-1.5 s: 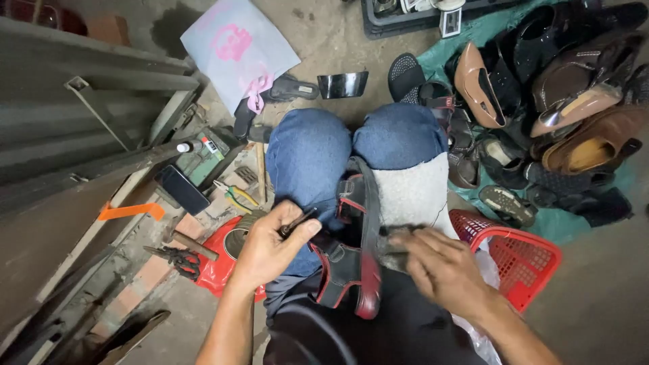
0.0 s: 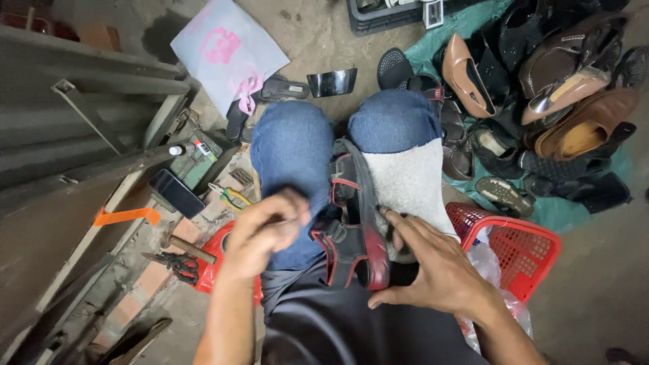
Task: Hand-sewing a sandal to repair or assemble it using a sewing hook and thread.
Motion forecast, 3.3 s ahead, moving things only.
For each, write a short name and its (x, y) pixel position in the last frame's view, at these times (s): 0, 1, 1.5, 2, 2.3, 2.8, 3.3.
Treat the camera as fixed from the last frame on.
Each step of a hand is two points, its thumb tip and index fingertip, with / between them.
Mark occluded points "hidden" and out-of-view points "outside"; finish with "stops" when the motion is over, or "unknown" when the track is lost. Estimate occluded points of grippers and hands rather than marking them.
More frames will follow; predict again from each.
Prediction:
black and red sandal: (355, 218) (352, 224) (346, 229) (348, 229) (348, 226) (348, 204) (346, 202)
wooden-handled sewing hook: (279, 218) (308, 214) hidden hidden hidden hidden hidden
left hand: (294, 229)/(291, 226) (334, 212)/(324, 180) (311, 218)/(330, 198) (315, 214)/(341, 194) (319, 215)/(345, 196) (321, 207)/(347, 193) (317, 207)/(345, 192)
right hand: (373, 306)/(382, 207) (489, 182)/(502, 175) (391, 222)/(403, 228) (386, 223)/(380, 196) (383, 214)/(376, 197) (393, 210)/(380, 203) (389, 209)/(380, 202)

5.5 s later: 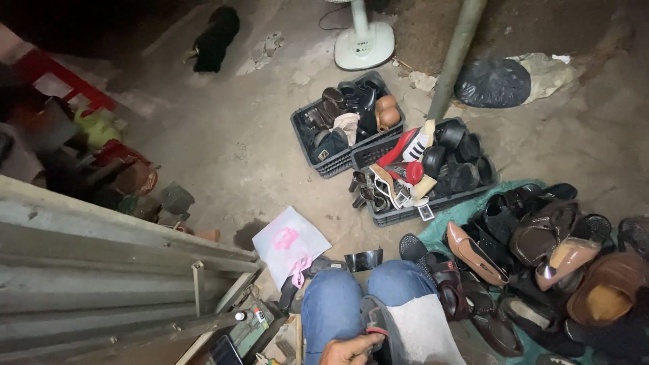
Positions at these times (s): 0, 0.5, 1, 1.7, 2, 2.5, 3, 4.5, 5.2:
black and red sandal: (381, 335) (399, 363) (444, 345) (442, 347) (444, 352) (446, 352) outside (375, 363) outside
wooden-handled sewing hook: hidden hidden hidden (398, 351) (392, 345) (383, 337) (375, 329) (350, 337) (323, 349)
left hand: (365, 350)/(382, 335) (374, 331)/(385, 323) (312, 348)/(319, 336) (386, 364)/(400, 344) (394, 362)/(406, 333) (396, 355)/(409, 330) (361, 337)/(382, 320) (353, 339)/(358, 334) outside

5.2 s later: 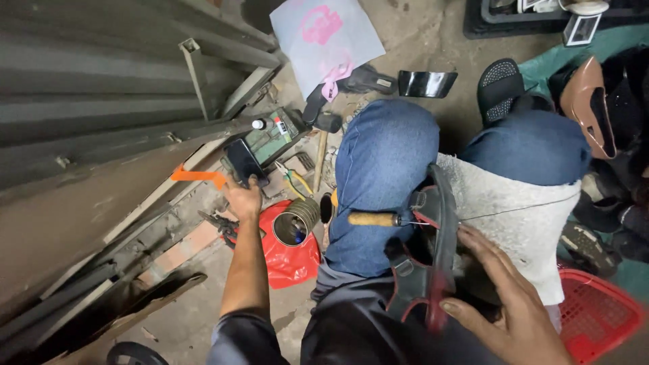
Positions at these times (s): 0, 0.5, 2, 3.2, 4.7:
black and red sandal: (428, 248) (427, 245) (432, 242) (438, 242) (441, 237)
left hand: (251, 177)/(231, 174) (254, 157)/(220, 158) (307, 168)/(307, 158) (272, 169)/(245, 181) (276, 171)/(249, 186)
right hand: (446, 301)/(459, 232) (439, 289)/(454, 223) (455, 288)/(470, 225) (455, 288)/(472, 222) (458, 280)/(475, 216)

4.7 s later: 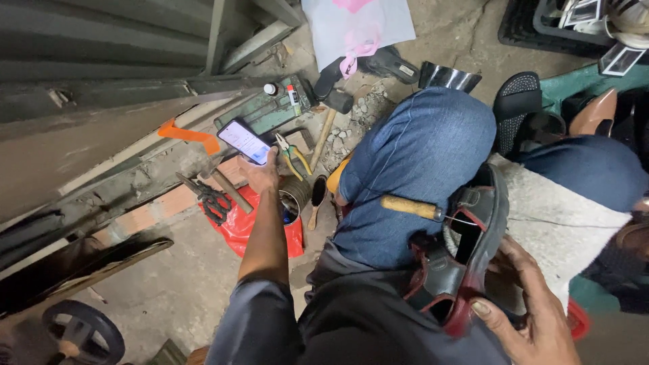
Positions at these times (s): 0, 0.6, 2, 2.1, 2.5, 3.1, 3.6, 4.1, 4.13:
black and red sandal: (463, 251) (468, 278) (492, 273) (495, 273) (482, 275) (470, 260) (481, 273) (482, 268) (485, 268)
wooden-handled sewing hook: (415, 208) (439, 221) hidden hidden hidden hidden hidden hidden hidden
black sewing thread: (563, 223) (563, 223) (615, 268) (607, 267) (608, 276) (608, 276) (581, 297) (516, 252) (517, 251)
left hand: (273, 146)/(239, 156) (459, 251)/(461, 237) (497, 251)/(484, 249) (499, 256)/(491, 249) (475, 246)/(494, 245) (488, 238)/(487, 242) (494, 248)/(478, 250) (495, 245)/(472, 248) (497, 246)/(473, 248)
right hand: (479, 297)/(499, 235) (552, 277)/(557, 252) (545, 290)/(541, 261) (526, 281)/(521, 256) (528, 274)/(517, 247) (475, 263)/(474, 236) (597, 336)/(570, 319) (507, 254)/(508, 247) (508, 257)/(510, 243)

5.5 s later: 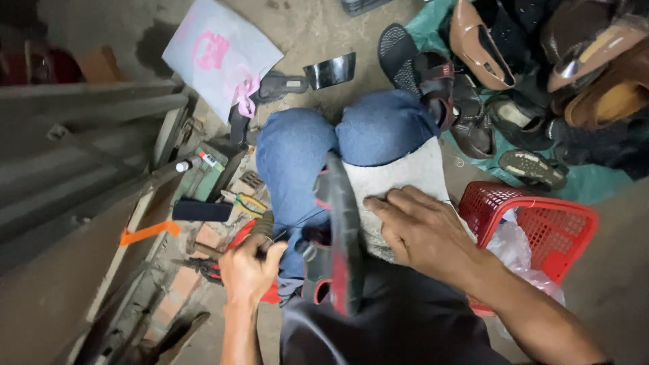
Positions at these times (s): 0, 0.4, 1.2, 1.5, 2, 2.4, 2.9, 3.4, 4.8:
black and red sandal: (337, 235) (337, 235) (357, 224) (362, 224) (367, 229) (357, 231) (350, 236) (357, 233) (394, 219)
wooden-handled sewing hook: (272, 243) (275, 238) (305, 223) (312, 217) (269, 253) (147, 281) (225, 261) (322, 236) hidden
black sewing thread: (304, 225) (369, 225) (330, 210) (335, 204) (307, 231) (295, 209) (393, 195) hidden hidden
left hand: (284, 242)/(263, 258) (297, 225)/(281, 246) (316, 212)/(304, 227) (329, 208)/(315, 195) (279, 253)/(279, 258) (162, 264)/(161, 265) (239, 230)/(242, 220) (330, 231)/(341, 223) (351, 231)/(363, 207)
right hand: (393, 218)/(369, 200) (416, 261)/(392, 272) (379, 312)/(394, 218) (382, 307)/(400, 245) (388, 305)/(407, 251) (404, 312)/(406, 243) (513, 181)/(527, 188) (378, 227)/(385, 221) (436, 255)/(428, 225)

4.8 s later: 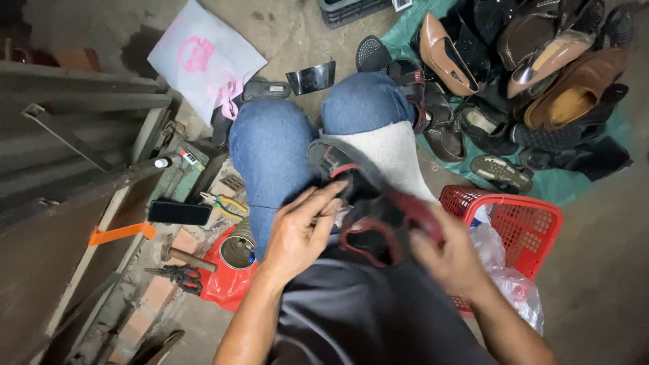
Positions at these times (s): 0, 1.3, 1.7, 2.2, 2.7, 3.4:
black and red sandal: (373, 203) (381, 196) (350, 213) (331, 213) (295, 217) (313, 214)
left hand: (332, 208)/(343, 184) (334, 218)/(345, 188) (302, 200)/(323, 181) (309, 186)/(323, 174) (283, 189)/(293, 181) (304, 198)/(306, 199)
right hand: (413, 233)/(405, 206) (422, 215)/(416, 184) (357, 251)/(373, 189) (325, 262)/(357, 192) (420, 168)/(425, 150) (362, 181)/(355, 173)

